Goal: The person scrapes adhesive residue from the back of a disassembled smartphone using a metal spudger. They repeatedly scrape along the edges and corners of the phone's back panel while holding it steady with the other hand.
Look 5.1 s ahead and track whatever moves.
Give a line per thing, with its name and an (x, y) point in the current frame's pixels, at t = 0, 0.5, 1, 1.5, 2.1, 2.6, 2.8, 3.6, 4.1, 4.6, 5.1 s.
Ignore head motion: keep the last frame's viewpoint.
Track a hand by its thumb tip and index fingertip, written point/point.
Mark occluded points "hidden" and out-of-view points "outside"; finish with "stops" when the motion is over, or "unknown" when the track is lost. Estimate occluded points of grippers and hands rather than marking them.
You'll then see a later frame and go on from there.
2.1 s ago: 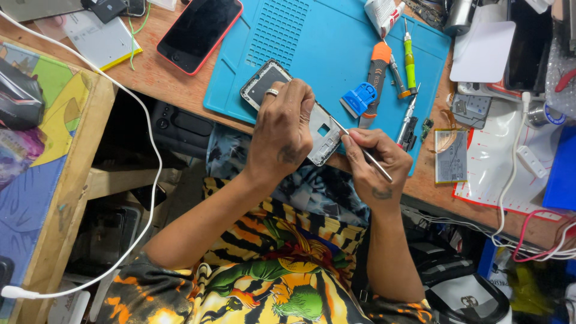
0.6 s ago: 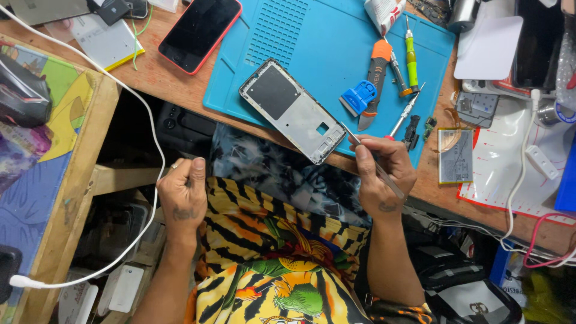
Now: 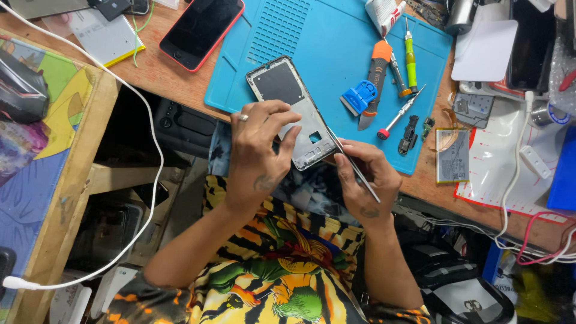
thin metal spudger: (354, 166) (349, 154) (341, 155) (335, 148) (348, 134) (357, 133) (357, 137) (353, 156) (336, 158) (344, 156) (358, 158)
left hand: (300, 127)/(299, 114) (308, 118)/(310, 91) (308, 119)/(309, 91) (308, 120)/(308, 90) (309, 121)/(309, 91) (313, 117)/(316, 96) (314, 112)/(316, 109) (299, 132)/(291, 127) (303, 117)/(309, 99) (309, 115)/(311, 106) (320, 127)/(316, 120)
right hand: (338, 155)/(346, 147) (333, 137)/(339, 137) (329, 134)/(335, 139) (323, 130)/(331, 134) (333, 122)/(334, 118) (341, 121)/(343, 120) (344, 124)/(347, 125) (339, 140)/(342, 139) (322, 139)/(330, 144) (330, 137)/(337, 142) (347, 144)/(352, 145)

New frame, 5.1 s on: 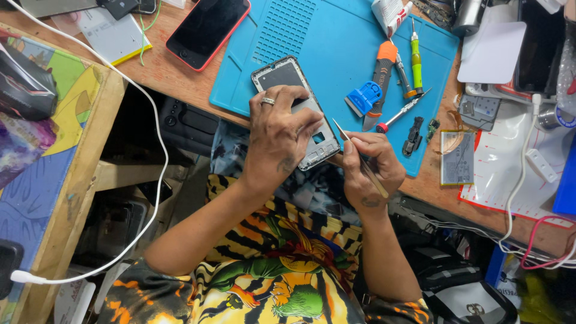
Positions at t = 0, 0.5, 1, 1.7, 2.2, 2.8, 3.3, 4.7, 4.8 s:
disassembled smartphone frame: (295, 113) (293, 111) (292, 110) (285, 113) (289, 127) stops
thin metal spudger: (360, 157) (366, 183) (373, 177) (372, 163) (367, 165) (362, 165) (366, 159) (376, 159) (375, 166)
left hand: (322, 126)/(319, 120) (318, 120)/(318, 112) (325, 168)/(334, 120) (324, 153)/(326, 94) (339, 145)/(323, 85) (338, 147)/(324, 90) (335, 147)/(323, 91) (337, 145)/(325, 86) (337, 145)/(326, 87)
right hand: (349, 143)/(354, 145) (355, 166)/(361, 170) (364, 162)/(369, 161) (362, 146)/(366, 145) (359, 148)/(363, 151) (355, 147)/(360, 156) (355, 141)/(359, 146) (366, 150)/(369, 153) (364, 149)/(366, 152)

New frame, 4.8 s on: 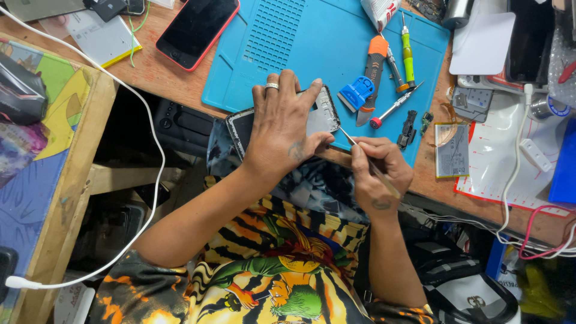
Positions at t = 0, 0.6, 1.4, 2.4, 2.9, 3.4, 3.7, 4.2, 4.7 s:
thin metal spudger: (369, 162) (363, 157) (354, 152) (423, 181) (365, 153) (360, 153) (356, 148) (366, 140) (380, 147)
left hand: (330, 142)/(317, 84) (331, 141)/(315, 86) (330, 138)/(316, 80) (341, 182)/(321, 187) (331, 140)/(327, 98) (329, 137)/(328, 89) stops
right hand: (357, 145)/(360, 148) (353, 142)/(357, 146) (344, 136)/(348, 139) (420, 176)/(416, 176) (356, 138)/(361, 137) (352, 135)/(356, 137) (347, 132)/(352, 134) (352, 126)/(356, 124) (370, 133)/(374, 135)

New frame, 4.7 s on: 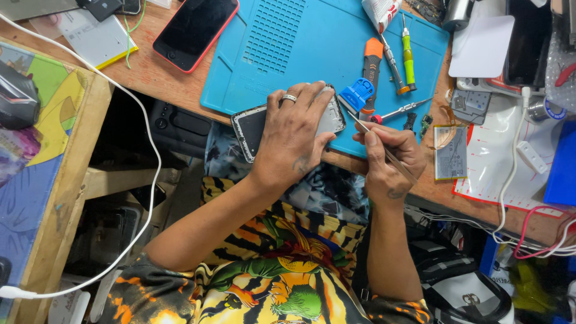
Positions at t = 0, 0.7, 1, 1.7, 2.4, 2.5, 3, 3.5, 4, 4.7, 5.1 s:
thin metal spudger: (382, 147) (369, 150) (367, 147) (361, 149) (358, 150) (356, 148) (354, 161) (351, 160) (353, 158) (368, 150) (358, 151)
right hand: (371, 133)/(375, 135) (358, 131)/(360, 132) (356, 125)/(357, 129) (352, 126)/(355, 131) (349, 130)/(354, 134) (348, 128)/(353, 132) (341, 141)/(350, 145) (341, 138)/(344, 139) (342, 138)/(347, 142) (356, 135)/(362, 138) (346, 134)/(352, 138)

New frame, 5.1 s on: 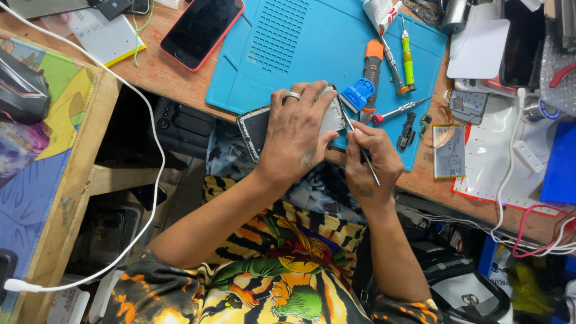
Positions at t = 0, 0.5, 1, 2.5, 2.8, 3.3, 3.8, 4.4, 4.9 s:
thin metal spudger: (361, 148) (366, 147) (366, 142) (369, 146) (368, 145) (362, 147) (359, 146) (367, 138) (378, 133)
left hand: (334, 135)/(332, 91) (335, 134)/(332, 92) (335, 135)/(332, 94) (345, 92)/(342, 94) (340, 95)/(338, 98) (337, 98)/(335, 99) (334, 100)/(336, 99) (334, 99)/(334, 98) (338, 99)/(344, 96)
right hand: (350, 132)/(356, 136) (355, 132)/(358, 133) (355, 128)/(356, 127) (355, 132)/(364, 131) (355, 131)/(363, 129) (350, 133)/(358, 133) (351, 128)/(356, 131) (350, 122)/(353, 122) (364, 119)/(365, 122)

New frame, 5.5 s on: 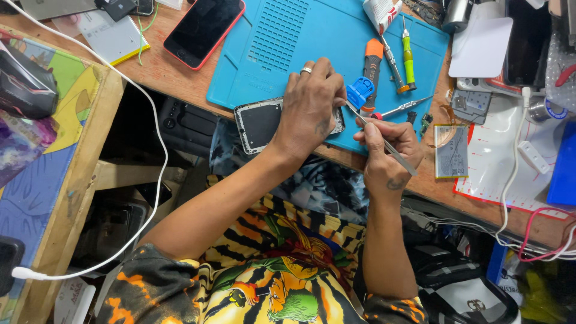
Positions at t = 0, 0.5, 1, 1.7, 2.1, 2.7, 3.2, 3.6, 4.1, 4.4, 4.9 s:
thin metal spudger: (382, 139) (368, 144) (361, 141) (358, 135) (370, 128) (378, 134) (372, 135) (390, 138) (416, 170) (366, 148) (356, 139)
left hand: (342, 97)/(339, 98) (335, 92)/(334, 95) (321, 84)/(323, 82) (315, 89)/(314, 81) (324, 81)/(316, 82) (339, 95)/(337, 98) (335, 74)/(328, 81) (346, 110)/(355, 107) (282, 166)/(279, 179) (311, 209)/(298, 194) (333, 137)/(328, 86)
right hand: (371, 124)/(373, 127) (355, 127)/(359, 127) (348, 124)/(352, 125) (347, 119)/(352, 119) (354, 113)/(358, 114) (367, 118)/(370, 123) (359, 121)/(364, 123) (388, 129)/(386, 131) (413, 158)/(415, 159) (355, 137)/(360, 124) (347, 121)/(348, 112)

